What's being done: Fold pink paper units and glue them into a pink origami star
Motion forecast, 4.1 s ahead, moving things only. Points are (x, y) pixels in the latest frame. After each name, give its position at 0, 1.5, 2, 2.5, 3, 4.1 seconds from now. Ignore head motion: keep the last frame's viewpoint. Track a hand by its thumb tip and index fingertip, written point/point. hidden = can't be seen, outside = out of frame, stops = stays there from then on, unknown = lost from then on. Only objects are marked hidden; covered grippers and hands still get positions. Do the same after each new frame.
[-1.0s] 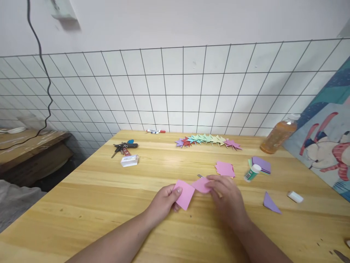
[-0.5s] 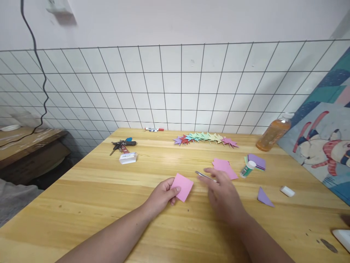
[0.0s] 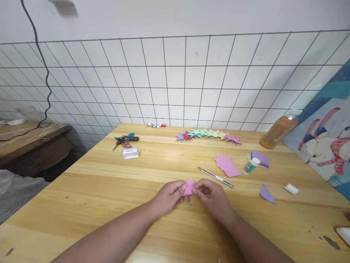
pink origami paper: (189, 188) (191, 190) (191, 190) (190, 191) (193, 186) (190, 181)
left hand: (187, 186)/(190, 196) (189, 189)/(187, 204) (189, 189)/(189, 202) (191, 194)/(188, 205) (189, 188)/(186, 199) (186, 184)/(185, 192)
right hand: (194, 189)/(194, 192) (195, 185)/(194, 191) (196, 185)/(194, 192) (195, 187)/(193, 193) (187, 192)/(187, 190) (196, 186)/(196, 181)

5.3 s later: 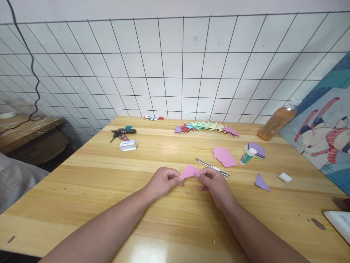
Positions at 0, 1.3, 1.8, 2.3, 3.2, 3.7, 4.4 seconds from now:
left hand: (185, 179)/(183, 186) (183, 173)/(186, 179) (184, 175)/(188, 179) (185, 176)/(187, 170) (191, 182)/(191, 184) (189, 177)/(191, 186) (189, 176)/(189, 187)
right hand: (195, 173)/(196, 177) (195, 175)/(194, 171) (194, 181)/(188, 170) (192, 185)/(185, 182) (192, 176)/(191, 178) stops

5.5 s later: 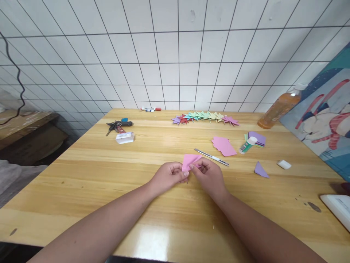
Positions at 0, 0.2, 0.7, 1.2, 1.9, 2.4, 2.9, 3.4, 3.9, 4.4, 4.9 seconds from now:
pink origami paper: (191, 162) (189, 162) (192, 164) (190, 164) (186, 162) (192, 168) (192, 169) (191, 172) (192, 171) (190, 176) (191, 182)
left hand: (190, 173)/(188, 175) (190, 171)/(187, 175) (189, 170)/(187, 179) (189, 170)/(187, 173) (185, 170)/(183, 173) (187, 172)/(184, 176) (184, 165)/(182, 170) (185, 168)/(182, 176) (190, 171)/(192, 177) (187, 171)/(183, 181) (188, 177)/(181, 184)
right hand: (191, 165)/(193, 170) (190, 167)/(191, 159) (188, 166)/(187, 168) (186, 168)/(185, 166) (193, 163)/(195, 168) (189, 170)/(190, 162) (190, 173)/(192, 166) (186, 174)/(188, 169) (188, 168)/(192, 171) (188, 167)/(189, 170) (188, 167)/(188, 170)

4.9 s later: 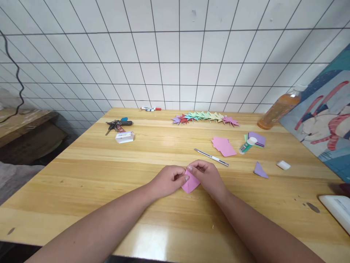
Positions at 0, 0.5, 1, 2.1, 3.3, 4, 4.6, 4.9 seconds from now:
pink origami paper: (190, 182) (190, 182) (191, 179) (189, 182) (192, 168) (188, 172) stops
left hand: (188, 177)/(181, 184) (187, 177)/(179, 183) (188, 175)/(182, 183) (189, 172)/(186, 179) (183, 164)/(184, 166) (184, 166)/(184, 171) stops
right hand: (188, 167)/(188, 170) (187, 167)/(187, 170) (191, 163)/(186, 165) (187, 169)/(187, 165) (188, 170)/(188, 162) (190, 168)/(183, 162) (195, 172)/(182, 169) (196, 172)/(181, 170)

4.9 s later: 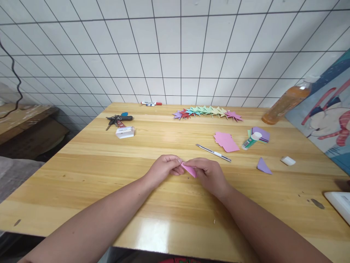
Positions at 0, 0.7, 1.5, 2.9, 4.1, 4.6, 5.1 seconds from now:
left hand: (184, 160)/(184, 166) (186, 167)/(187, 171) (186, 165)/(186, 170) (187, 165)/(185, 170) (190, 175)/(185, 180) stops
right hand: (198, 167)/(183, 165) (190, 166)/(186, 169) (191, 166)/(189, 172) (191, 165)/(189, 167) (191, 165)/(190, 167) (193, 161)/(195, 167) (190, 165)/(192, 170)

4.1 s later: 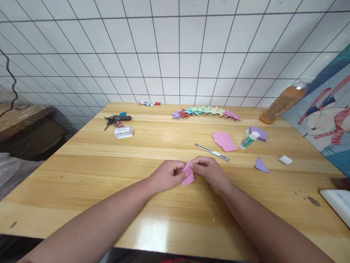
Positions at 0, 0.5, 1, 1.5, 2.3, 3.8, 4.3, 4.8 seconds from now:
pink origami paper: (188, 174) (188, 176) (187, 175) (186, 177) (181, 168) (188, 179) (186, 164) (182, 161)
left hand: (189, 174)/(184, 180) (189, 177)/(184, 182) (190, 175)/(183, 180) (188, 175)/(183, 182) (185, 164)/(181, 172) (187, 178)/(179, 184) (187, 166)/(185, 173) (183, 159)/(181, 170)

